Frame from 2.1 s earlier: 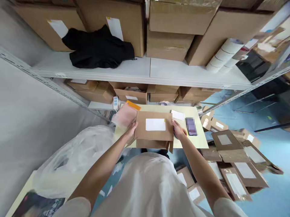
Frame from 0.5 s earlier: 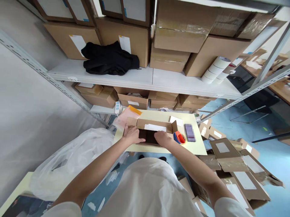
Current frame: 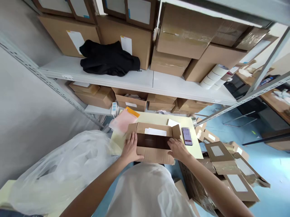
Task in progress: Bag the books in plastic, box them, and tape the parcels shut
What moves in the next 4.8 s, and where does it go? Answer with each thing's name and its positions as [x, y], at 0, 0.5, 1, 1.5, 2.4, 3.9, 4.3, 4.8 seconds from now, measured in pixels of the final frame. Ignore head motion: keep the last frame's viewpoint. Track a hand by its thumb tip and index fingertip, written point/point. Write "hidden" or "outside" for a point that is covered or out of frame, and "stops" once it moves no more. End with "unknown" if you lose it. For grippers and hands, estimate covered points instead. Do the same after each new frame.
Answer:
small cardboard box with white labels: [154, 142] [154, 133] [155, 129] [157, 124] [157, 133] [157, 133] [158, 134] [162, 130]
pink and orange book in a plastic bag: [125, 120] [125, 120] [125, 120] [125, 120] [125, 120] [119, 116] [140, 120] [158, 134]
left hand: [142, 156]/[136, 134] [142, 150]/[138, 130] [140, 147]/[138, 130] [144, 144]/[142, 129] [143, 149]/[139, 126] [110, 120]/[107, 118] [113, 119]/[111, 117] [144, 124]/[143, 121]
right hand: [170, 153]/[167, 142] [171, 136]/[167, 129] [167, 129]/[165, 116] [165, 114]/[163, 109] [169, 131]/[173, 121] [165, 143]/[175, 132] [163, 140]/[173, 129] [164, 141]/[172, 129]

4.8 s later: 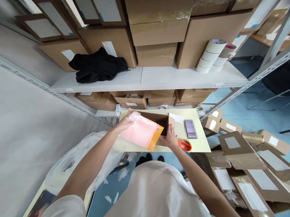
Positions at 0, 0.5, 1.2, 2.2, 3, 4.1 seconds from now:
small cardboard box with white labels: [158, 125] [152, 127] [151, 129] [151, 127] [152, 124] [151, 124]
pink and orange book in a plastic bag: [141, 131] [148, 121] [136, 121] [136, 121] [136, 121] hidden
left hand: [135, 122]/[136, 119] [142, 117]/[141, 114] [132, 127]/[127, 119] [139, 121]/[142, 113] [135, 126]/[134, 120] [143, 136]/[140, 120]
right hand: [160, 137]/[169, 124] [161, 138]/[168, 124] [163, 133]/[171, 122] [167, 137]/[161, 125] [163, 129]/[171, 113] [161, 122]/[162, 119]

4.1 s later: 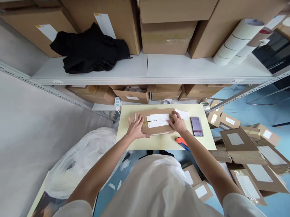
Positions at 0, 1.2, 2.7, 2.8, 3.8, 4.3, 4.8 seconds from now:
small cardboard box with white labels: [157, 122] [158, 123] [154, 127] [154, 127] [154, 127] [154, 126] [157, 126]
blue and orange tape dispenser: [182, 143] [192, 115] [158, 122] [159, 122] [164, 123] [163, 123] [185, 122]
right hand: [169, 121]/[170, 117] [197, 119]/[200, 126] [164, 115]/[172, 120] [164, 115]/[172, 120] [168, 118]/[175, 124] [167, 119]/[174, 124] [184, 119]/[192, 125]

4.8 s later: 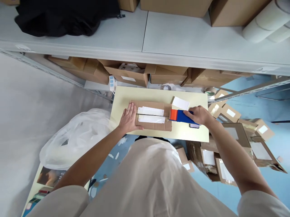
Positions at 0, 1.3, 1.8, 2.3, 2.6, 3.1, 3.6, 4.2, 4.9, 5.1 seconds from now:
small cardboard box with white labels: [150, 116] [137, 114] [135, 114] [135, 114] [135, 115] [141, 121] [142, 118] [140, 112] [150, 109] [152, 112]
blue and orange tape dispenser: [182, 116] [177, 119] [175, 121] [178, 130] [177, 134] [177, 134] [177, 134] [180, 125] [179, 119] [184, 118]
left hand: [144, 128]/[135, 106] [161, 136]/[159, 115] [159, 126]/[156, 109] [110, 111]/[121, 111] [110, 112]/[123, 111] [119, 114]/[127, 110] [128, 109]/[128, 109] [144, 109]/[141, 97] [169, 108]/[166, 99] [185, 114]/[181, 114]
right hand: [182, 112]/[189, 118] [173, 117]/[178, 120] [175, 120]/[178, 123] [166, 131]/[174, 119] [148, 130]/[155, 112] [158, 123]/[160, 115] [161, 118]/[159, 115] [170, 124]/[173, 120] [179, 124]/[178, 124] [182, 126]/[180, 127]

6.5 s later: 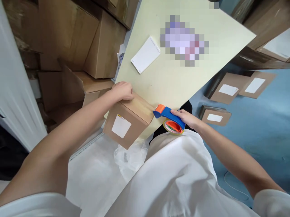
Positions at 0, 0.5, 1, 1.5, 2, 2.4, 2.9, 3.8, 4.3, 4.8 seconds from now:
small cardboard box with white labels: [128, 119] [126, 123] [123, 124] [108, 124] [113, 124] [116, 121] [110, 123] [115, 118] [118, 115] [117, 112]
blue and orange tape dispenser: [170, 119] [165, 122] [150, 111] [124, 88] [158, 117] [156, 120] [132, 91] [124, 85] [157, 106] [149, 96]
left hand: [134, 99]/[131, 96] [137, 103]/[135, 91] [117, 105]/[115, 101] [121, 104]/[105, 89] [119, 103]/[102, 88] [105, 105]/[91, 99] [118, 109]/[100, 98] [117, 113]/[98, 104] [120, 107]/[98, 94] [114, 116]/[94, 111]
right hand: [170, 110]/[173, 119] [166, 113]/[166, 121] [154, 101]/[150, 107] [124, 78]/[128, 80] [166, 122]/[156, 105] [160, 126]/[159, 107] [143, 94]/[134, 85] [135, 89]/[128, 80] [166, 112]/[153, 97] [154, 105]/[149, 90]

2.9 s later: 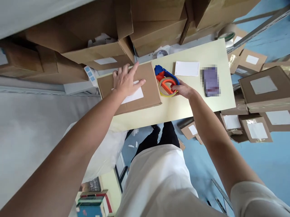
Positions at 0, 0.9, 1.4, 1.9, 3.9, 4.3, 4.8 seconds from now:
small cardboard box with white labels: [130, 89] [140, 89] [140, 89] [142, 86] [139, 89] [140, 92] [143, 93]
blue and orange tape dispenser: [167, 82] [166, 73] [176, 106] [177, 94] hidden hidden hidden
left hand: [145, 84]/[138, 63] [144, 86]/[130, 65] [148, 85]/[141, 59] [137, 87]/[119, 66] [122, 101]/[112, 96] [123, 111]/[112, 107] [120, 108]/[119, 103]
right hand: [171, 90]/[167, 80] [170, 83]/[167, 73] [179, 115]/[175, 99] [175, 104]/[176, 92] outside [194, 66]/[195, 34] [170, 95]/[169, 92]

